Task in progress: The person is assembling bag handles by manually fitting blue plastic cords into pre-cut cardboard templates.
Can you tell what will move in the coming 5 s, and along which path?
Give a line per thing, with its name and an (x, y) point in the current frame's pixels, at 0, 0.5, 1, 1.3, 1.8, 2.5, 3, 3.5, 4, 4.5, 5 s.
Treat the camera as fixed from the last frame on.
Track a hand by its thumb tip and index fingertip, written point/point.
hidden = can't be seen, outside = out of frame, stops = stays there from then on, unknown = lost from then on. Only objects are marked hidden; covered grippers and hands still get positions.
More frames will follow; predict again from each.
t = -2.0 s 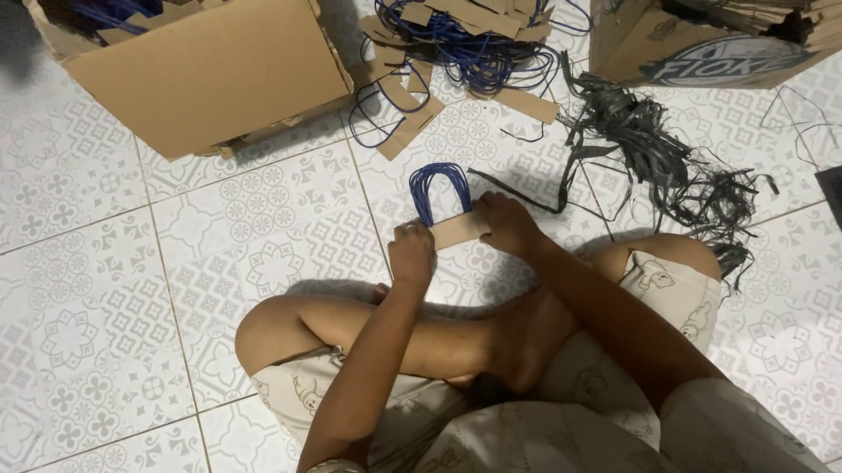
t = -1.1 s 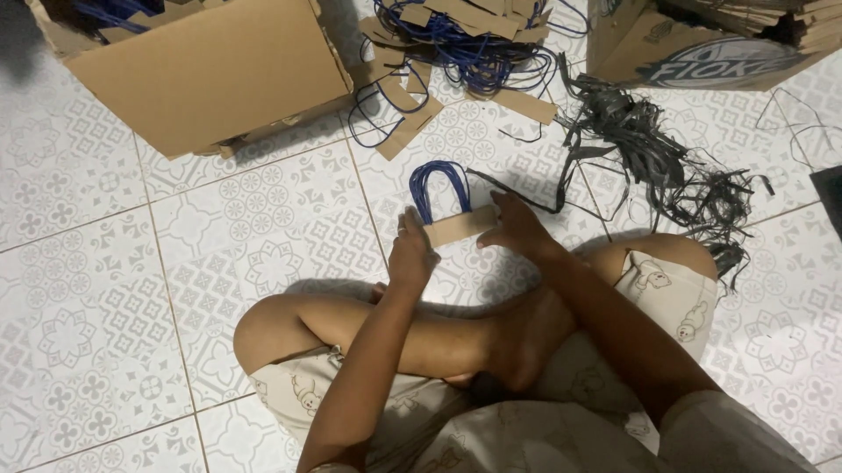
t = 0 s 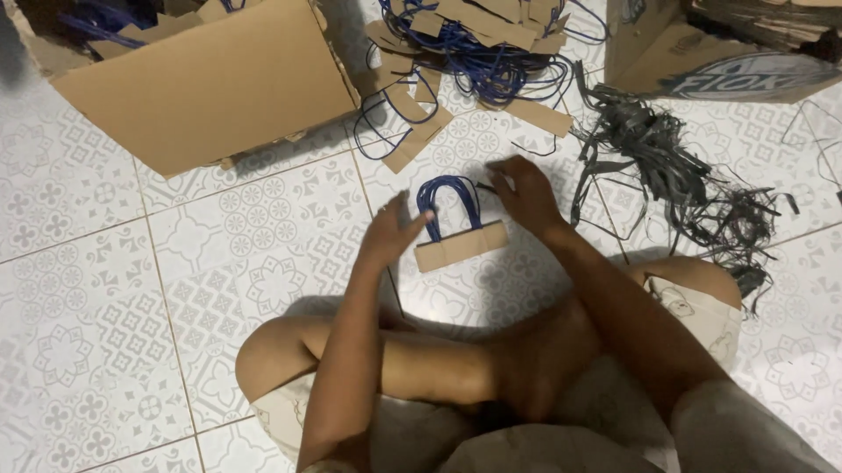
cardboard strip with blue cord loop: hidden (424, 129) (429, 121) (449, 171) (455, 248) (460, 247) (459, 245) (453, 250) hidden hidden hidden
left hand: (433, 209)/(404, 195) (410, 159)/(410, 139) (396, 122)/(402, 121) (425, 179)/(417, 172) (438, 259)/(424, 246) (440, 251)/(440, 235) (439, 266)/(438, 237) (470, 278)/(471, 242) (471, 287)/(470, 247) (471, 288)/(471, 247) (465, 259)/(472, 241)
right hand: (493, 172)/(489, 166) (432, 154)/(425, 136) (467, 117)/(450, 125) (472, 179)/(481, 138) (485, 237)/(485, 234) (483, 239)/(482, 228) (486, 251)/(475, 227) (485, 254)/(470, 230) (449, 204)/(472, 199) (457, 199)/(466, 200) (445, 174)/(473, 157)

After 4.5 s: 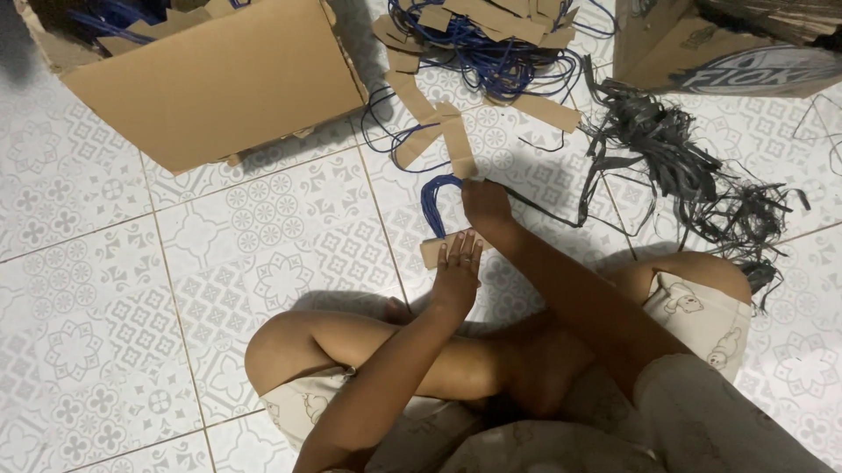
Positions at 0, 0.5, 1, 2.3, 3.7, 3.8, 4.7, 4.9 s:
cardboard strip with blue cord loop: (458, 146) (458, 139) (449, 141) (481, 226) (473, 226) (473, 229) (470, 245) (469, 242)
left hand: (477, 284)/(478, 242) (471, 255)/(479, 236) (485, 232)/(466, 201) (453, 246)/(443, 223) (428, 226)/(434, 228) (427, 229)/(431, 231) (442, 248)/(447, 238) (443, 259)/(443, 239)
right hand: (464, 194)/(473, 194) (452, 168)/(480, 151) (474, 136)/(478, 139) (504, 210)/(508, 197) (505, 206)/(499, 201) (505, 212)/(501, 209) (488, 234)/(487, 229) (494, 252)/(484, 225)

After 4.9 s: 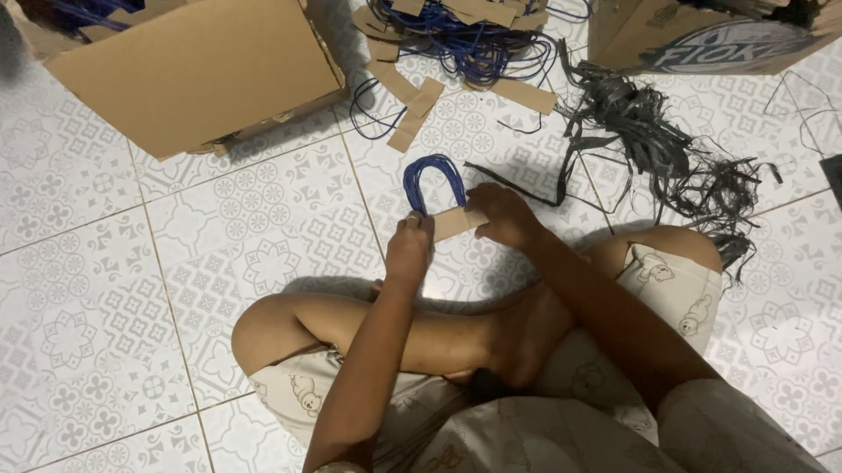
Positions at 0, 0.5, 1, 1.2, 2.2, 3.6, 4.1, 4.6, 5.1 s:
stack of cardboard handles with blue cords: (445, 213) (443, 213) (445, 216) (445, 216) (443, 216) (446, 192) (446, 192) (446, 192) (445, 216)
cardboard strip with blue cord loop: (395, 81) (395, 81) (395, 81) (395, 81) (395, 81) (410, 78) (443, 145) (448, 220) (448, 227)
left hand: (428, 243)/(428, 223) (429, 239)/(430, 221) (440, 271)/(429, 226) (436, 258)/(417, 219) (401, 220)/(401, 219) (395, 129)/(396, 120) (431, 176)/(390, 114) (432, 221)/(423, 210) (430, 230)/(410, 210)
right hand: (478, 235)/(467, 209) (477, 230)/(461, 207) (485, 232)/(468, 212) (477, 231)/(474, 199) (483, 201)/(490, 214) (433, 122)/(429, 104) (495, 127)/(492, 131) (474, 212)/(483, 199) (477, 221)/(477, 209)

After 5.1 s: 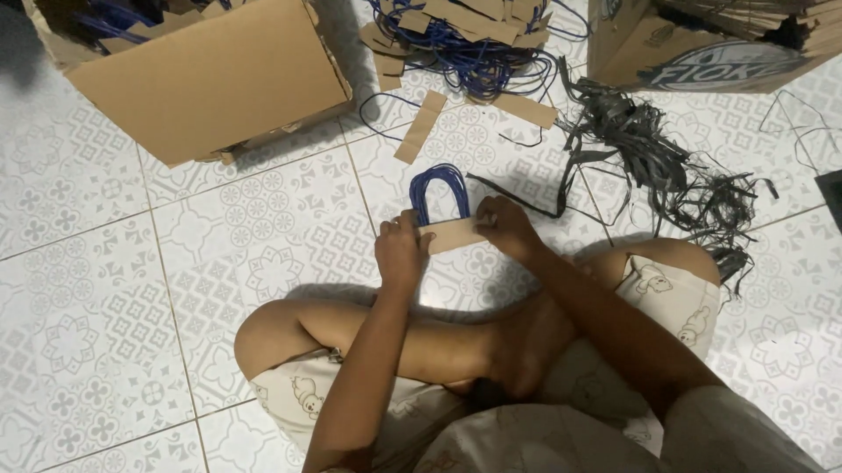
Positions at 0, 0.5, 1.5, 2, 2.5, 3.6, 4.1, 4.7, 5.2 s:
cardboard strip with blue cord loop: (420, 126) (420, 126) (420, 126) (420, 126) (430, 126) (455, 230) stops
left hand: (432, 238)/(413, 217) (452, 255)/(449, 227) (447, 238)/(456, 226) (428, 166)/(419, 157) (406, 156)/(403, 156) (440, 247)/(435, 228) (433, 248)/(434, 238) (423, 251)/(435, 228) (428, 261)/(411, 217)
right hand: (478, 229)/(479, 218) (478, 252)/(475, 226) (462, 236)/(466, 216) (454, 128)/(455, 117) (442, 109)/(442, 89) (481, 244)/(477, 221) (485, 245)/(474, 222) (488, 240)/(475, 220) (487, 248)/(483, 198)

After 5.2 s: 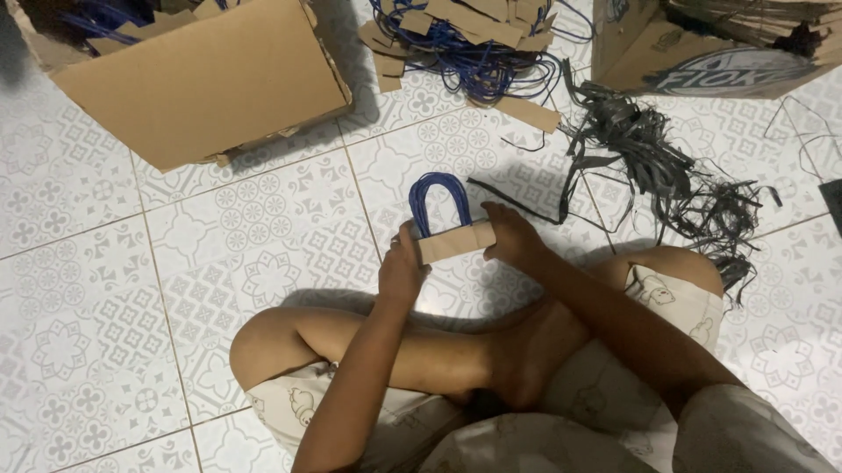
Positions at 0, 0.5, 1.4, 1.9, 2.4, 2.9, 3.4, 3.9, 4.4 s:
left hand: (427, 271)/(409, 227) (418, 269)/(412, 235) (417, 283)/(393, 260) (420, 275)/(388, 238) (420, 267)/(408, 237) (418, 263)/(411, 238) (436, 268)/(416, 223) (472, 261)/(461, 223) (469, 259)/(461, 225)
right hand: (487, 257)/(483, 206) (485, 255)/(474, 218) (498, 263)/(505, 229) (494, 250)/(498, 209) (487, 246)/(482, 217) (487, 250)/(480, 220) (481, 253)/(484, 215) (447, 199)/(462, 179) (451, 192)/(456, 170)

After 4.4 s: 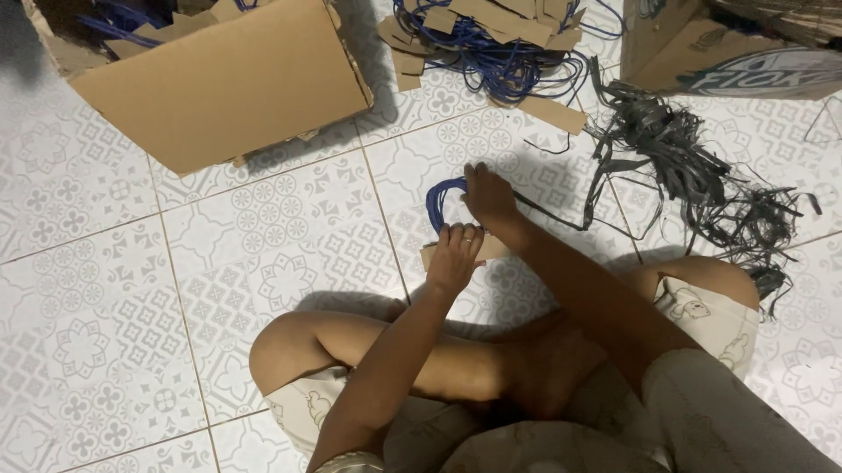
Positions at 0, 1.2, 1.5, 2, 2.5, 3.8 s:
cardboard strip with blue cord loop: hidden hidden hidden hidden (481, 97) (462, 246)
left hand: (483, 263)/(475, 229) (485, 266)/(473, 226) (481, 262)/(468, 226) (477, 185)/(456, 150) (472, 130)/(423, 58) (461, 264)/(467, 236)
right hand: (465, 195)/(471, 172) (480, 208)/(497, 174) (506, 257)/(497, 226) (499, 141)/(504, 122) (521, 97)/(525, 102) (496, 259)/(482, 233)

